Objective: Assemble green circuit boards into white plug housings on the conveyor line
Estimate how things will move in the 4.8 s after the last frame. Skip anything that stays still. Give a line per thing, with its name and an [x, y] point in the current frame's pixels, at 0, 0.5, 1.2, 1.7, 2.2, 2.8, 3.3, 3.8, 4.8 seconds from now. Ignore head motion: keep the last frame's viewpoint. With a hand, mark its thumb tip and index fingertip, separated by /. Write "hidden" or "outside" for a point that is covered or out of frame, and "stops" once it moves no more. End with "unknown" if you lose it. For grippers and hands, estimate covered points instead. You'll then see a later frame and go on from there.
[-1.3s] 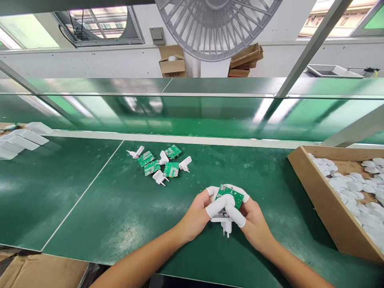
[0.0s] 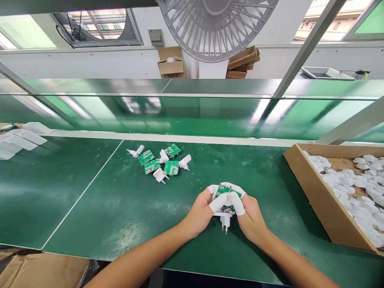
green circuit board with white plug: [227, 202] [229, 201] [224, 215] [223, 209] [226, 208] [222, 198] [222, 197] [226, 201] [223, 198]
left hand: [227, 195]/[230, 193] [225, 196]/[231, 186] [232, 202]/[235, 200] [223, 194]/[229, 199] [235, 218]/[236, 198] [231, 200]/[233, 193] [217, 191]/[223, 188] [223, 192]/[229, 188] [226, 193]/[230, 190]
right hand: [230, 194]/[219, 186] [234, 193]/[223, 180] [227, 201]/[212, 194] [213, 212]/[209, 191] [220, 203]/[211, 193] [218, 205]/[211, 185] [223, 197]/[212, 179] [223, 196]/[215, 175] [227, 191]/[213, 181]

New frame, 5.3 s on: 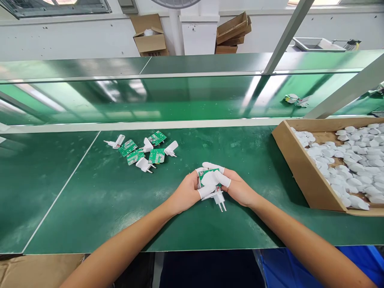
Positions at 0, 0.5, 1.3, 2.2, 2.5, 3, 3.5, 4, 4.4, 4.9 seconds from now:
green circuit board with white plug: [210, 182] [208, 180] [207, 182] [209, 186] [207, 186] [209, 187] [219, 193] [213, 190] [213, 190] [209, 193]
left hand: [218, 190]/[217, 172] [211, 174]/[216, 172] [216, 184]/[216, 176] [216, 182]/[218, 179] [214, 179]/[217, 177] [212, 174]/[217, 174] [208, 177]/[219, 174] [200, 167]/[222, 177] [197, 166]/[221, 178] [196, 163]/[216, 167]
right hand: [213, 172]/[202, 165] [207, 183]/[199, 167] [213, 173]/[203, 162] [214, 174]/[200, 170] [212, 174]/[200, 169] [212, 175]/[202, 170] [220, 170]/[205, 169] [215, 174]/[204, 170] [219, 170]/[206, 169] [213, 178]/[213, 179]

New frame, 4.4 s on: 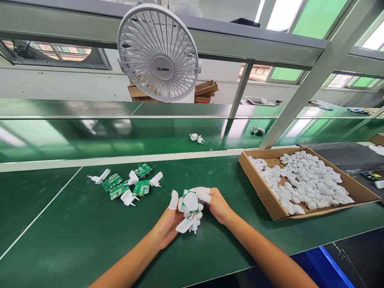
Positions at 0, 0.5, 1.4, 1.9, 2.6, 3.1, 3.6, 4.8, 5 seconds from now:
green circuit board with white plug: [190, 205] [186, 206] [167, 152] [147, 143] stops
green circuit board with white plug: [143, 187] [143, 187] [143, 187] [143, 187] [143, 183] [155, 185] [185, 207] [171, 194] [172, 193]
left hand: [179, 191]/[199, 201] [179, 189]/[196, 192] [186, 197]/[194, 197] [191, 199]/[196, 198] [150, 190]/[151, 186] [164, 192]/[163, 187] [190, 208]/[189, 206] [171, 190]/[174, 184] [172, 190]/[175, 184]
right hand: [197, 192]/[187, 194] [192, 200]/[193, 201] [204, 144]/[202, 145] [202, 142]/[201, 141] [198, 149]/[197, 149] [197, 151]/[196, 150] [195, 151]/[194, 150] [287, 168]/[290, 165] [287, 171]/[289, 168]

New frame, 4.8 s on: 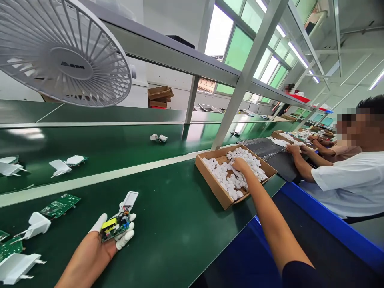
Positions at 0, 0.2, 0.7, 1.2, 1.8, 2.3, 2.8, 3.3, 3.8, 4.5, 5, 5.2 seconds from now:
green circuit board with white plug: [116, 225] [118, 223] [120, 224] [122, 223] [122, 223] [122, 224] [123, 223] [130, 225] [139, 220] [129, 215] [142, 218] [140, 219]
white putty-like pad: hidden hidden hidden hidden hidden hidden hidden hidden hidden [191, 171] [157, 203] [147, 220]
left hand: [114, 220]/[120, 210] [116, 219]/[122, 210] [118, 220]/[120, 209] [119, 219]/[124, 208] [120, 219]/[121, 208] [119, 218]/[122, 209] [121, 218]/[124, 207] [124, 227]/[129, 217] [125, 233]/[119, 243] [124, 230]/[126, 228] [141, 233]/[149, 219] [145, 229]/[154, 222]

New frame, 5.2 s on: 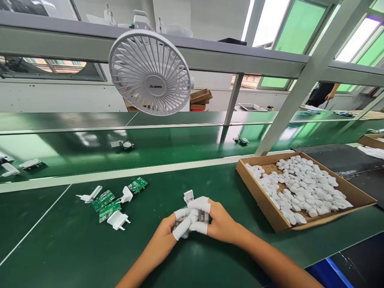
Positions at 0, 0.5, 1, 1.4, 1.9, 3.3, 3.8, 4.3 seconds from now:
white putty-like pad: [194, 215] [191, 215] [191, 213] [191, 211] [188, 214] [189, 219] [190, 225] [189, 225]
left hand: [192, 223]/[198, 218] [192, 219]/[194, 216] [191, 222]/[191, 204] [191, 225]/[194, 210] [188, 222]/[194, 210] [192, 228]/[192, 213] [189, 233]/[193, 220] [191, 232]/[195, 219]
right hand: [192, 229]/[185, 209] [192, 226]/[183, 215] [189, 221]/[187, 205] [190, 216]/[189, 206] [187, 228]/[182, 207] [193, 224]/[187, 213] [190, 232]/[186, 223] [190, 228]/[184, 216]

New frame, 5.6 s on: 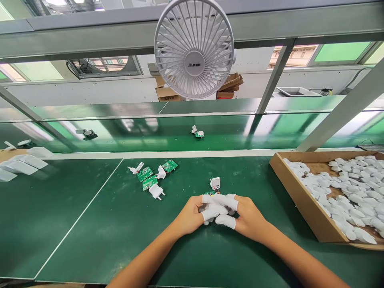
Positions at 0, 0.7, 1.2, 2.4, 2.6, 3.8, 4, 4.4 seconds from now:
left hand: [222, 212]/[226, 210] [221, 216]/[219, 214] [218, 217]/[213, 224] [216, 201]/[220, 199] [217, 201]/[219, 197] [223, 206]/[226, 215] [221, 204]/[222, 210] [220, 204]/[222, 209]
right hand: [218, 216]/[211, 196] [227, 205]/[216, 203] [221, 214]/[218, 208] [222, 207]/[214, 199] [222, 207]/[213, 197] [218, 215]/[209, 205] [218, 212]/[210, 197] [219, 211]/[212, 203]

